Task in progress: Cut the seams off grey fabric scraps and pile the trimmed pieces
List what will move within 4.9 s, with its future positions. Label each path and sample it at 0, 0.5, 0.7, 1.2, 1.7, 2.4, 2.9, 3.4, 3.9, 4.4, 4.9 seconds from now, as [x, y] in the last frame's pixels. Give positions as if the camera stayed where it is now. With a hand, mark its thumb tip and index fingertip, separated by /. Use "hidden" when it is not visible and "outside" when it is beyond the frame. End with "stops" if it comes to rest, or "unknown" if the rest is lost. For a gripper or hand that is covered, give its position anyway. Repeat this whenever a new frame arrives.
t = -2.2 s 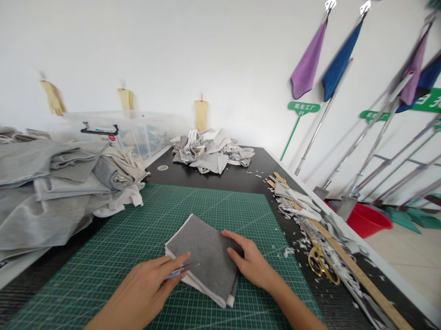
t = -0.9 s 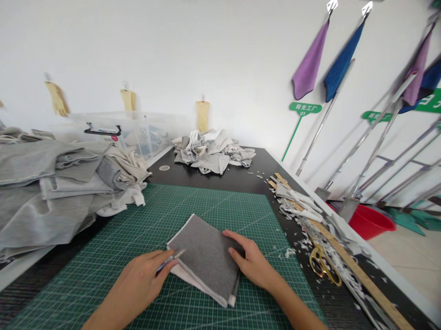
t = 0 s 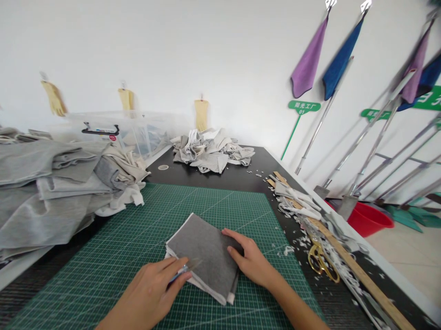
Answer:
blue-handled thread snips: [185, 270] [196, 282] [200, 284] [210, 290] [211, 293] [204, 289] [201, 289] [193, 285] [169, 263] [170, 262] [194, 281]
left hand: [187, 276]/[192, 262] [197, 290]/[203, 270] [200, 292]/[206, 279] [209, 299]/[215, 283] [209, 298]/[215, 281] [202, 297]/[208, 282] [200, 297]/[206, 281] [192, 292]/[200, 279] [172, 268]/[176, 257] [174, 268]/[177, 256] [195, 285]/[202, 274]

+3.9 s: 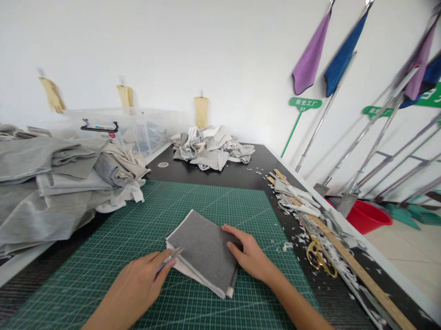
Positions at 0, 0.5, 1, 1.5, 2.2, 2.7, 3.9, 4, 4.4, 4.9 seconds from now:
blue-handled thread snips: [170, 258] [170, 258] [194, 276] [212, 289] [183, 266] [165, 256] [193, 282] [175, 272] [144, 261] [142, 266]
left hand: [172, 263]/[176, 253] [174, 263]/[177, 252] [195, 280]/[201, 269] [207, 295]/[214, 282] [186, 272]/[189, 260] [170, 258]/[173, 248] [193, 287]/[200, 266] [180, 276]/[186, 257] [148, 261]/[149, 252] [144, 264]/[148, 256]

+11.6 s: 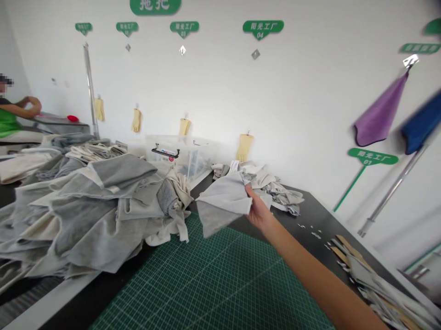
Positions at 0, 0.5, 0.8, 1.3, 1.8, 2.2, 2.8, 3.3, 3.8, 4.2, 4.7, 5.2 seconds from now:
blue-handled thread snips: hidden hidden hidden [239, 322] outside outside outside outside outside outside outside outside
light grey fabric piece: [225, 203] [232, 329] outside outside outside outside outside outside outside outside outside outside
right hand: [244, 184]/[238, 185] [267, 282]/[262, 281] outside/[275, 297] outside outside/[278, 323] outside/[279, 322] outside/[279, 321] outside/[279, 320] outside/[278, 321] outside/[276, 319] stops

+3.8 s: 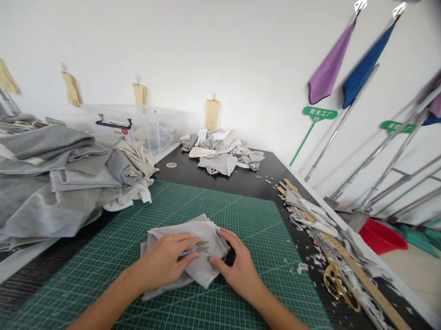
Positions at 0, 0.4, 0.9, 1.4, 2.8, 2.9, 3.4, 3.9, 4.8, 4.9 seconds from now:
blue-handled thread snips: [192, 250] [196, 254] [192, 253] [194, 254] [193, 252] [192, 253] [194, 252] [194, 254] [196, 260] [197, 260]
left hand: [197, 256]/[203, 244] [199, 258]/[205, 250] [197, 255]/[203, 249] [197, 257]/[203, 249] [197, 257]/[203, 246] [196, 257]/[202, 250] [197, 259]/[203, 247] [197, 260]/[203, 245] [198, 264]/[205, 255] [198, 265]/[205, 256]

